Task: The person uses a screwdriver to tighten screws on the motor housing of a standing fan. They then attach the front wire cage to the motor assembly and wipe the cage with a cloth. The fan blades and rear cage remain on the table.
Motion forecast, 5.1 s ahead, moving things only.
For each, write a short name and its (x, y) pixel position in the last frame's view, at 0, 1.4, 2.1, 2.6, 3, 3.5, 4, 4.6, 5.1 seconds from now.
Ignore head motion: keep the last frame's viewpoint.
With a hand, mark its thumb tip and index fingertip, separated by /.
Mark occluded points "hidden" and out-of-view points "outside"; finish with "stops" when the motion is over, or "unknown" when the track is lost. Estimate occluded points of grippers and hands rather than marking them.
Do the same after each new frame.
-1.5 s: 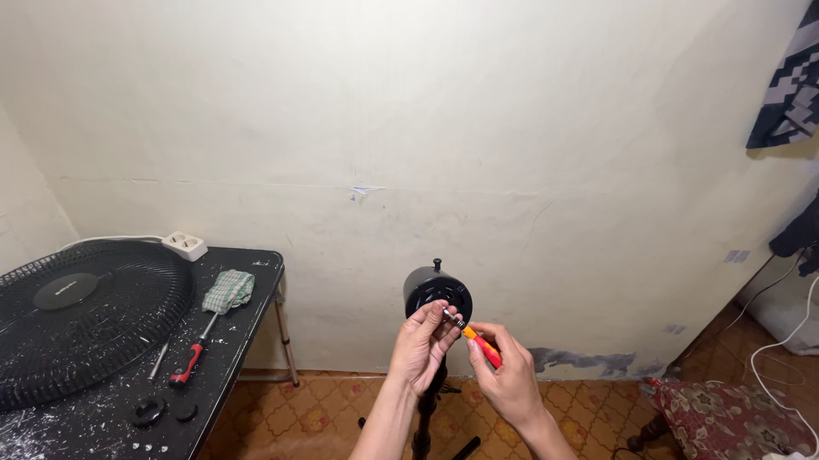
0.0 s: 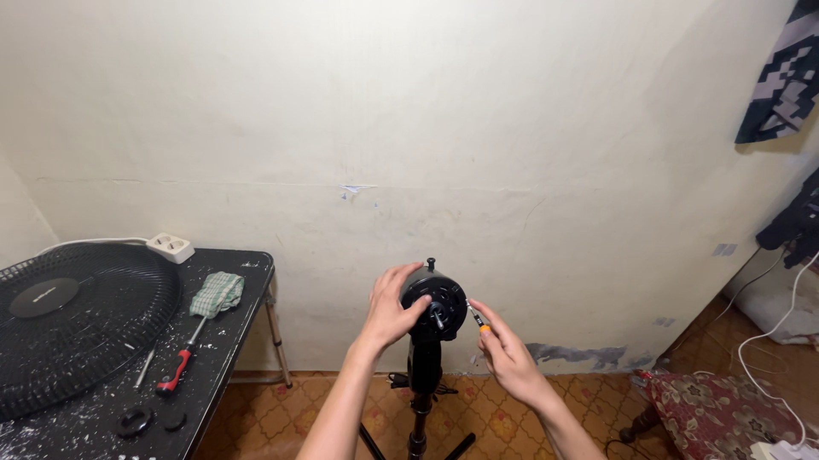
red and yellow screwdriver: (486, 331) hidden (459, 308) (450, 307) (449, 315) (448, 315) (450, 303) (455, 308) (469, 310)
small silver screw: (470, 305) (437, 295) (436, 296) hidden hidden hidden hidden hidden (438, 306)
left hand: (424, 299)/(419, 266) (433, 297)/(429, 275) (431, 298)/(427, 276) (432, 297)/(428, 275) (430, 296)/(427, 274) (431, 301)/(428, 272) (438, 297)/(445, 287) (442, 368)/(421, 331) (440, 370)/(412, 349)
right hand: (483, 332)/(472, 301) (452, 306)/(439, 284) (460, 318)/(461, 299) (452, 317)/(448, 293) (446, 327)/(448, 307) (432, 330)/(444, 305) (453, 319)/(452, 295) (453, 324)/(462, 302) (473, 319)/(481, 303)

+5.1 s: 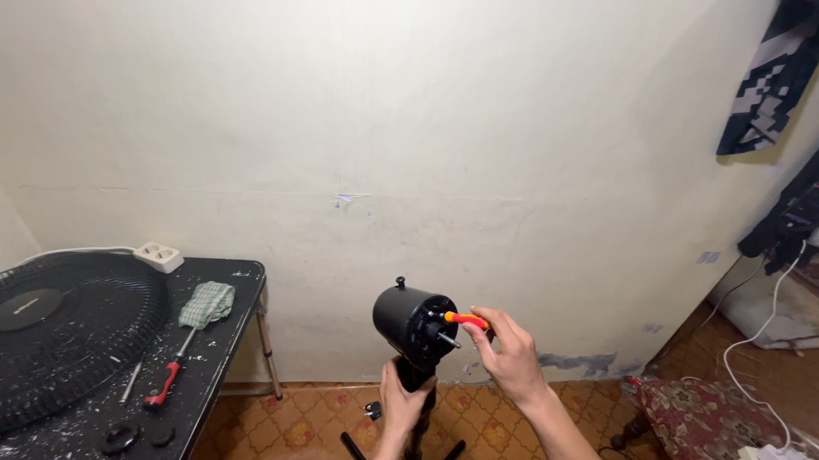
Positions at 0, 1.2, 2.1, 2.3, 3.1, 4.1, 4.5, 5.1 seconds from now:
red and yellow screwdriver: (462, 318) (446, 337) (446, 330) (448, 329) stops
black standing fan body with motor housing: (415, 322) (394, 341) stops
small silver screw: (431, 314) (411, 332) (409, 333) (409, 332) hidden hidden hidden hidden
left hand: (433, 378)/(405, 357) (409, 345)/(408, 304) (408, 348)/(403, 309) (408, 346)/(415, 309) (429, 332)/(430, 324) stops
right hand: (466, 327)/(473, 310) (461, 348)/(454, 333) (465, 331)/(460, 305) (457, 323)/(457, 304) (468, 339)/(473, 305) (473, 335)/(486, 339) (482, 340)/(474, 320) (484, 343)/(475, 326)

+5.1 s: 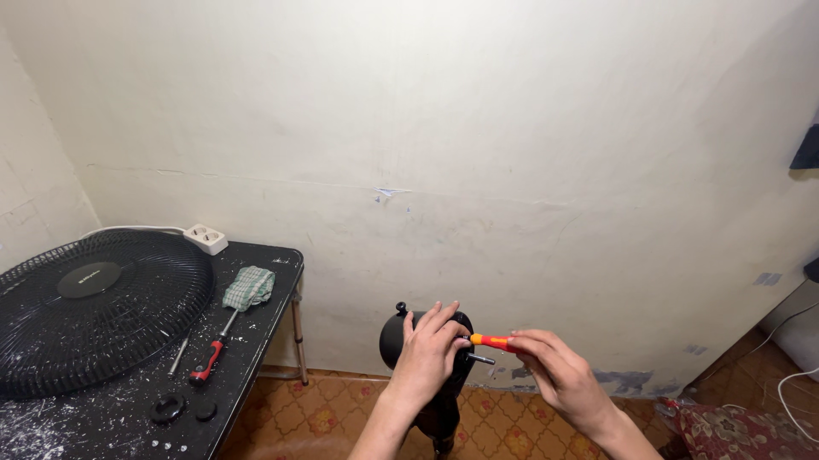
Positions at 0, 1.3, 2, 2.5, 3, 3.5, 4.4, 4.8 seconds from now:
red and yellow screwdriver: (490, 341) (487, 340) (489, 343) (488, 341) (485, 346) (479, 341) (474, 346) (518, 347)
left hand: (464, 340)/(463, 336) (465, 342)/(459, 338) (463, 345)/(461, 337) (462, 343)/(455, 337) (461, 348)/(459, 332) (444, 338)/(431, 296) (436, 329)/(429, 313) (437, 331)/(428, 307)
right hand: (521, 360)/(513, 340) (520, 357)/(507, 341) (525, 358)/(512, 336) (505, 368)/(504, 330) (500, 361)/(501, 338) (519, 355)/(496, 330) (471, 348)/(481, 353) (515, 354)/(517, 348)

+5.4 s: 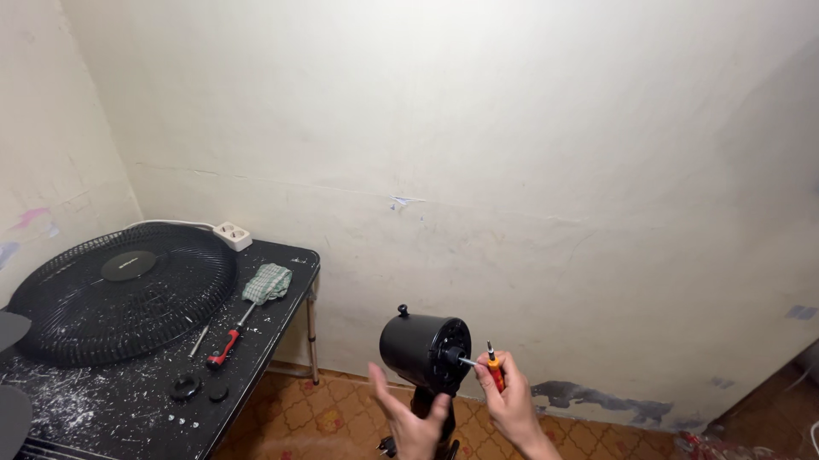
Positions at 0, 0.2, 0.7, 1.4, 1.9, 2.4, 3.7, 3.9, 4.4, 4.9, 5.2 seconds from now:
red and yellow screwdriver: (495, 372) (491, 386) (492, 383) (509, 385) (507, 441) (480, 439) (526, 450) (530, 448) (516, 424) (503, 400) (500, 398)
black standing fan body with motor housing: (426, 351) (425, 355) (426, 364) (434, 377) (429, 359) stops
small silver screw: (171, 417) (171, 417) (171, 417) (172, 430) (172, 438) (155, 423) (483, 419) (485, 416) (476, 393) (464, 378) (464, 379)
left hand: (446, 396)/(370, 369) (452, 385)/(382, 367) (454, 394)/(382, 367) (195, 433)/(194, 417) (174, 436)/(174, 422) (156, 420)/(157, 413) (471, 413)/(482, 415) (474, 412)/(484, 413) (469, 399)/(477, 389) (459, 385)/(466, 372) (456, 385)/(467, 374)
right hand: (479, 367)/(481, 365) (474, 377)/(478, 378) (476, 374)/(474, 371) (495, 383)/(490, 369) (499, 404)/(500, 389) (470, 426)/(464, 403) (525, 454)/(530, 440) (526, 453)/(532, 437) (514, 432)/(518, 415) (504, 411)/(504, 391) (501, 409)/(501, 390)

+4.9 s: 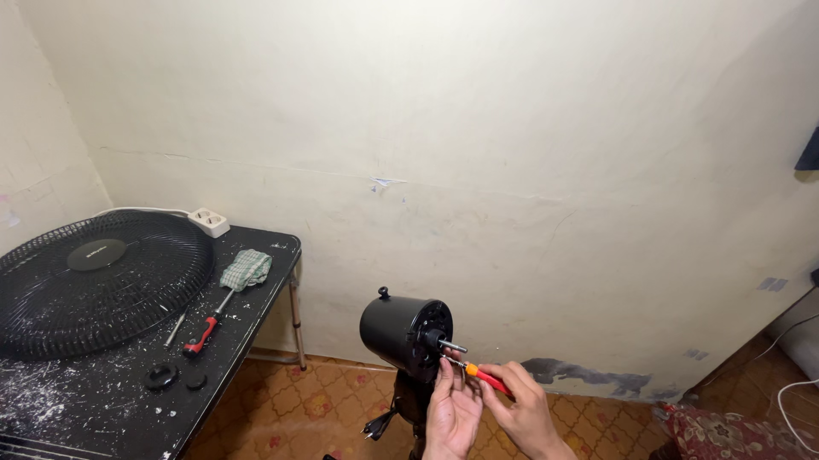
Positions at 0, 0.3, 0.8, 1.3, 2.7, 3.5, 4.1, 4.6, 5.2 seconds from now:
left hand: (442, 363)/(449, 350) (439, 363)/(450, 353) (439, 363)/(451, 353) (433, 403)/(417, 393) (462, 383)/(470, 372) (457, 361)/(463, 351) stops
right hand: (484, 386)/(485, 367) (481, 385)/(481, 367) (475, 384)/(476, 366) (492, 381)/(486, 356) (505, 368)/(507, 335) (497, 378)/(500, 362) (496, 380)/(496, 367) (496, 377)/(497, 363) (507, 380)/(505, 364)

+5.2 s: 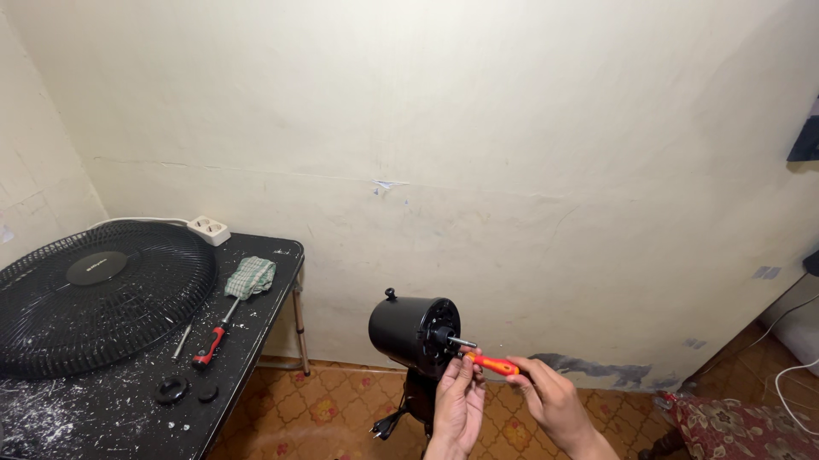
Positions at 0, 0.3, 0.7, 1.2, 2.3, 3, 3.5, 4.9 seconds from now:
red and yellow screwdriver: (489, 363) (489, 361) (486, 362) (482, 361) (485, 360) (478, 358) (480, 356) (479, 349)
left hand: (464, 360)/(467, 351) (463, 359)/(467, 351) (461, 360)/(465, 350) (460, 361)/(464, 351) (458, 359)/(463, 348) (454, 358)/(459, 348) (459, 356)/(463, 348) (437, 289)/(431, 276)
right hand: (515, 376)/(513, 360) (507, 381)/(511, 347) (513, 373)/(509, 356) (512, 384)/(498, 365) (505, 369)/(507, 356) (497, 370)/(498, 357) (509, 371)/(499, 350) (507, 362)/(489, 339)

